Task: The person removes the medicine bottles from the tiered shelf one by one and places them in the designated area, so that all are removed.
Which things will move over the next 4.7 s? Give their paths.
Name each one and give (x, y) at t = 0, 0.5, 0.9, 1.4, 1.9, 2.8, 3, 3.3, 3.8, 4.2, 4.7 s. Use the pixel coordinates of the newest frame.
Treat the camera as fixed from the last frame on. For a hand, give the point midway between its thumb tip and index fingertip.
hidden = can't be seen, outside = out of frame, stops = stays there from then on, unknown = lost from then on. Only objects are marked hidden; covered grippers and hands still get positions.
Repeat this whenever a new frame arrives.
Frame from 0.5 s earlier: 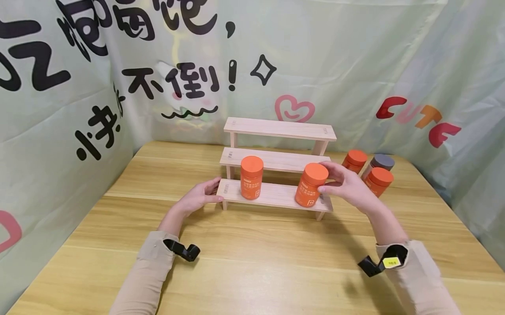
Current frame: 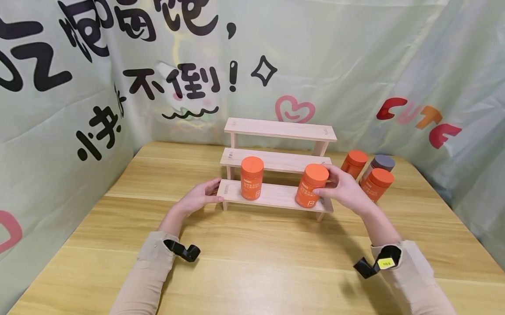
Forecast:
orange medicine bottle: (312, 186) (313, 187) (324, 184) (347, 180) (372, 185) (365, 200) stops
right hand: (318, 179) (319, 179) (332, 177) (357, 174) (383, 179) (375, 194) (375, 195) (375, 196) (378, 196) (384, 191) (387, 181)

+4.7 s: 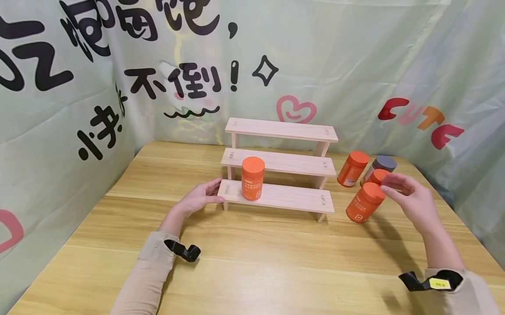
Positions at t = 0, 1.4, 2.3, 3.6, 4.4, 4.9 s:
orange medicine bottle: (252, 179) (252, 179) (253, 178) (261, 180) (301, 174) (327, 170)
right hand: (389, 182) (297, 166) (262, 171) (265, 172) (305, 165) (334, 160)

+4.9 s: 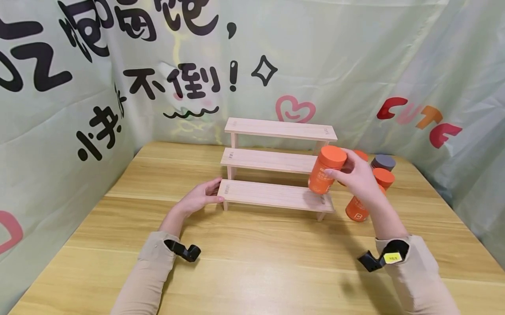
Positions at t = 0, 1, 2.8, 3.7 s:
orange medicine bottle: (327, 170) (394, 157) (407, 205) hidden
right hand: (333, 160) (406, 145) (421, 200) unknown

